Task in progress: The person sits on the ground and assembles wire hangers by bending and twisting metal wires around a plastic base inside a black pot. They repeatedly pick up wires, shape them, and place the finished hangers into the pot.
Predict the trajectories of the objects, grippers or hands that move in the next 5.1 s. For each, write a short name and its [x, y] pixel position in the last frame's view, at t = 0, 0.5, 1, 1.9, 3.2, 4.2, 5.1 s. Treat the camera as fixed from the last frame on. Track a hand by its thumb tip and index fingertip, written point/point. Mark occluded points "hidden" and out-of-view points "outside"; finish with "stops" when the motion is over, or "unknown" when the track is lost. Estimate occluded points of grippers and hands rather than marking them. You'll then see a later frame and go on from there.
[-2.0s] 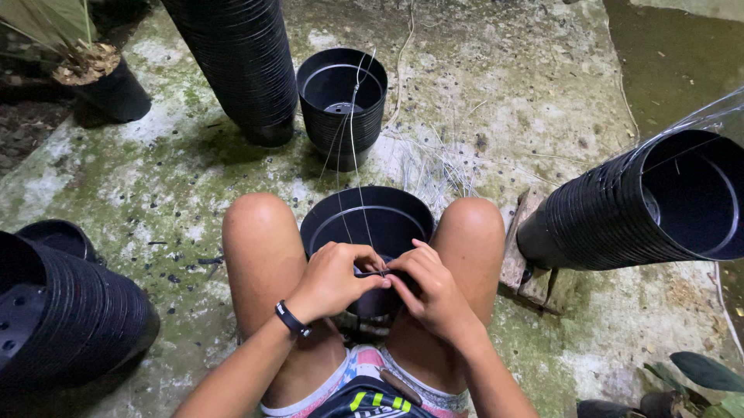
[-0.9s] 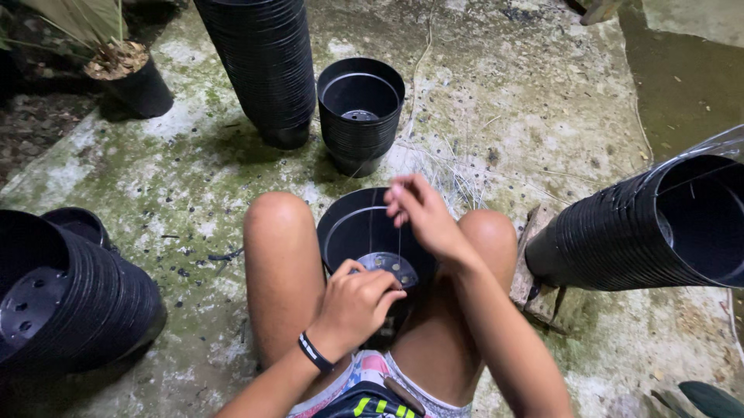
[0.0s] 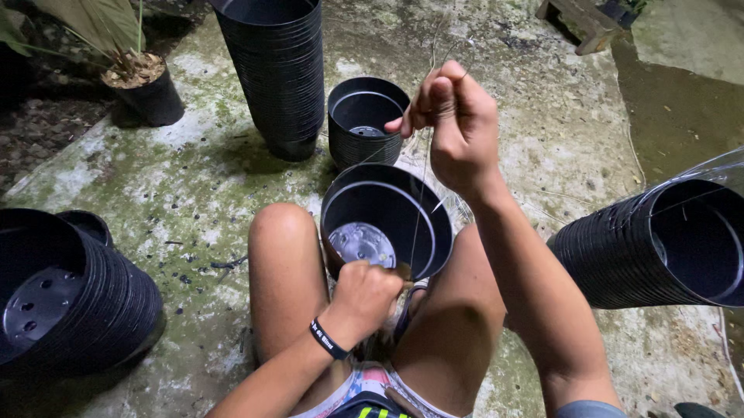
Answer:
black plastic pot: [385, 225] [403, 220] [412, 221] [400, 215] [405, 218] stops
three-strand wire hanger: [423, 157] [440, 141] [448, 135] [444, 165] [451, 133] [452, 126] [445, 131]
left hand: [420, 289]/[393, 289] [401, 301]/[398, 300] [416, 296]/[419, 284] [424, 279]/[422, 274] [427, 267]/[421, 269] [425, 266]/[419, 270] [425, 278]/[424, 276]
right hand: [438, 82]/[424, 107] [468, 33]/[449, 71] [470, 22]/[449, 50] [473, 232]/[462, 216] [431, 301]/[427, 288] [425, 295]/[417, 285] [421, 293]/[435, 297]

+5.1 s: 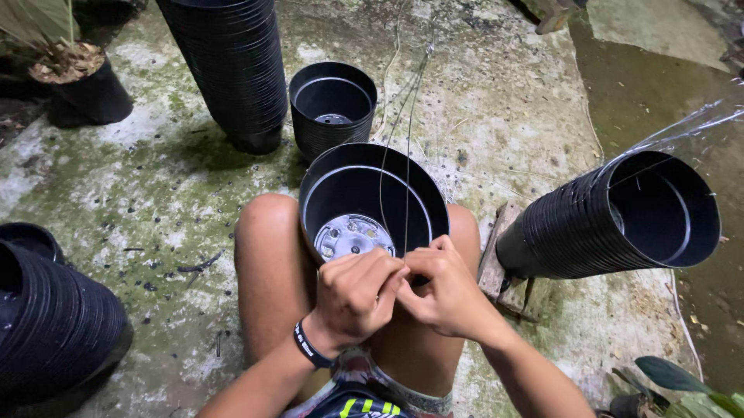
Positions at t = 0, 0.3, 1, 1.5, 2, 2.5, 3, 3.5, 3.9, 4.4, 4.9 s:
black plastic pot: [373, 211] [374, 212] [367, 212] [367, 216] [368, 215] [347, 206] [369, 219] [369, 231] [382, 239] [385, 220] [401, 199]
three-strand wire hanger: [407, 116] [430, 123] [443, 130] [446, 176] [456, 186] [471, 187] [463, 159] [441, 146] [425, 128] [426, 112] [316, 76]
left hand: [399, 268]/[397, 266] [404, 280]/[402, 277] [405, 289]/[403, 285] [405, 297]/[405, 288] [408, 299]/[410, 290] [520, 202]/[497, 191] [519, 113]/[509, 126] [472, 91]/[468, 113] [442, 44]/[436, 73] [464, 39]/[447, 78] outside
right hand: [397, 283]/[411, 285] [401, 283]/[413, 290] [401, 293]/[399, 296] [394, 294]/[398, 303] [392, 293]/[398, 301] [390, 297]/[382, 298] [394, 285]/[397, 296] [386, 292]/[389, 292] [436, 287]/[431, 234] [451, 255]/[442, 230] [436, 273]/[428, 258]

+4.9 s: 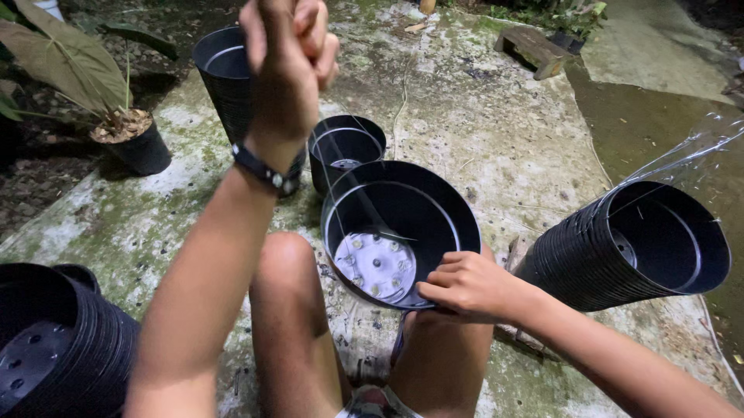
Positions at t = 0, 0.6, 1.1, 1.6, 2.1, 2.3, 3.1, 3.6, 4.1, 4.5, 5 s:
black plastic pot: [400, 235] [394, 221] [380, 226] [500, 156] outside [657, 231] [667, 239] stops
three-strand wire hanger: [320, 134] [350, 111] [347, 120] [482, 141] [606, 161] [653, 168] stops
bunch of looped wire hangers: hidden hidden hidden [411, 236] [411, 236] [411, 236] [411, 236] [411, 236] [411, 236] [422, 230] [426, 210]
left hand: outside/[299, 52] [364, 54]/[362, 42] [343, 43]/[365, 69] [347, 51]/[351, 27] [314, 197]/[312, 188] [324, 204]/[318, 192] [329, 188]/[331, 169] [336, 190]/[330, 185] [337, 186]/[335, 170] [384, 198]/[382, 192] [421, 162]/[431, 161]
right hand: [438, 304]/[429, 290] [395, 293]/[385, 279] [392, 298]/[373, 281] [502, 234]/[489, 220] [697, 263]/[717, 262] [638, 255]/[657, 247] [423, 285]/[421, 278] [395, 274]/[409, 280] [409, 264]/[414, 273] [424, 266]/[423, 270] [419, 273]/[420, 275]

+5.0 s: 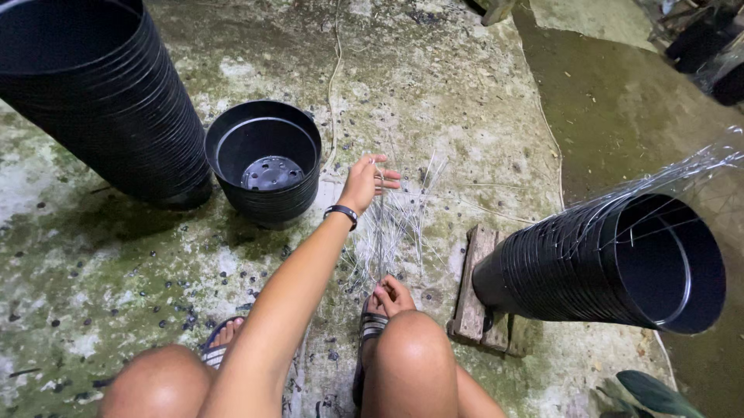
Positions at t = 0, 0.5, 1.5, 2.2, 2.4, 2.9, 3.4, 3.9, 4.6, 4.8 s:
bunch of looped wire hangers: [381, 215] [392, 167] [349, 82] [325, 183] [296, 174] [268, 160] [291, 165] [290, 176] [278, 211] [292, 213]
left hand: [375, 162]/[387, 157] [405, 130]/[403, 130] [356, 59]/[361, 50] [331, 173]/[340, 152] [302, 160]/[308, 158] [251, 160]/[257, 155] [277, 163]/[280, 160] [290, 174]/[290, 176] [283, 210]/[278, 218] [290, 218]/[287, 219]
right hand: [376, 289]/[378, 291] [401, 253]/[395, 243] [366, 262]/[364, 244] [328, 168]/[337, 152] [339, 148]/[331, 163] [269, 314]/[261, 292] [243, 312]/[243, 307] [268, 318]/[269, 295] [317, 278]/[336, 284] [331, 277]/[334, 280]

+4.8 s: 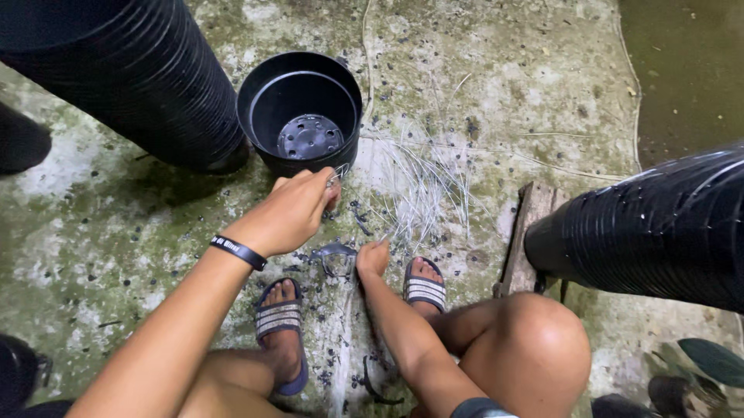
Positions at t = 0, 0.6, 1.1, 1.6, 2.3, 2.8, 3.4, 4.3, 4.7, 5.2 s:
bunch of looped wire hangers: [331, 186] [349, 209] [354, 176] [350, 175] [312, 146] [309, 133] [321, 131] [353, 187] [367, 192] [385, 199]
left hand: [329, 195]/[326, 195] [366, 229]/[369, 201] [377, 179]/[373, 168] [379, 177]/[378, 171] [341, 138]/[339, 149] [337, 129]/[335, 134] [339, 127]/[343, 165] [383, 190]/[386, 181] [390, 189]/[376, 170] [395, 210]/[392, 209]
right hand: [374, 239]/[378, 242] [405, 172]/[399, 157] [403, 153]/[389, 168] [385, 169]/[358, 203] [385, 198]/[382, 224] [360, 209]/[357, 239] [354, 231]/[356, 219] [339, 208]/[353, 175] [358, 207]/[369, 191] [382, 187]/[391, 176]

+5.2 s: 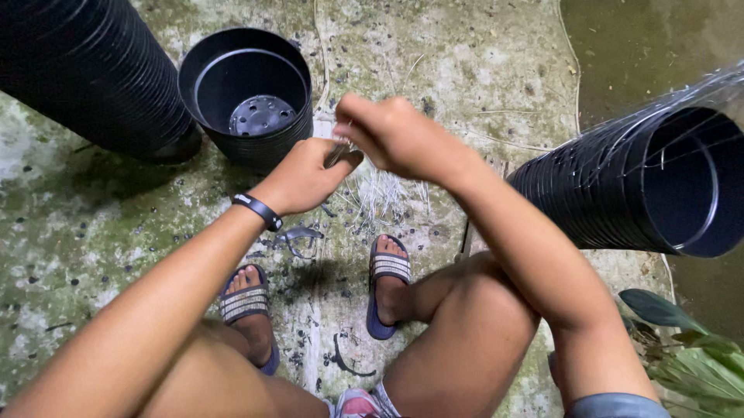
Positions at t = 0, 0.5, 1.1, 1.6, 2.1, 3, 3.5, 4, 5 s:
bunch of looped wire hangers: [342, 149] [302, 133] [292, 115] [286, 117] [302, 107] [324, 108] [303, 103] [288, 97] [327, 119]
small bunch of wire hangers: [384, 197] [384, 197] [384, 197] [384, 197] [409, 155] [359, 162] [348, 155] [353, 155] [360, 158]
left hand: [352, 162]/[351, 164] [316, 156]/[272, 176] [299, 148]/[261, 165] [292, 148]/[257, 167] [309, 140]/[283, 155] [346, 124]/[348, 116] [342, 120]/[341, 112] [327, 107]/[329, 106] [351, 140]/[340, 131]
right hand: [336, 132]/[344, 121] [383, 232]/[366, 220] [379, 229]/[368, 220] [381, 235]/[370, 229] [418, 112]/[418, 113] [366, 117]/[364, 117] [359, 119]/[357, 114] [358, 120]/[357, 115] [358, 133]/[359, 131]

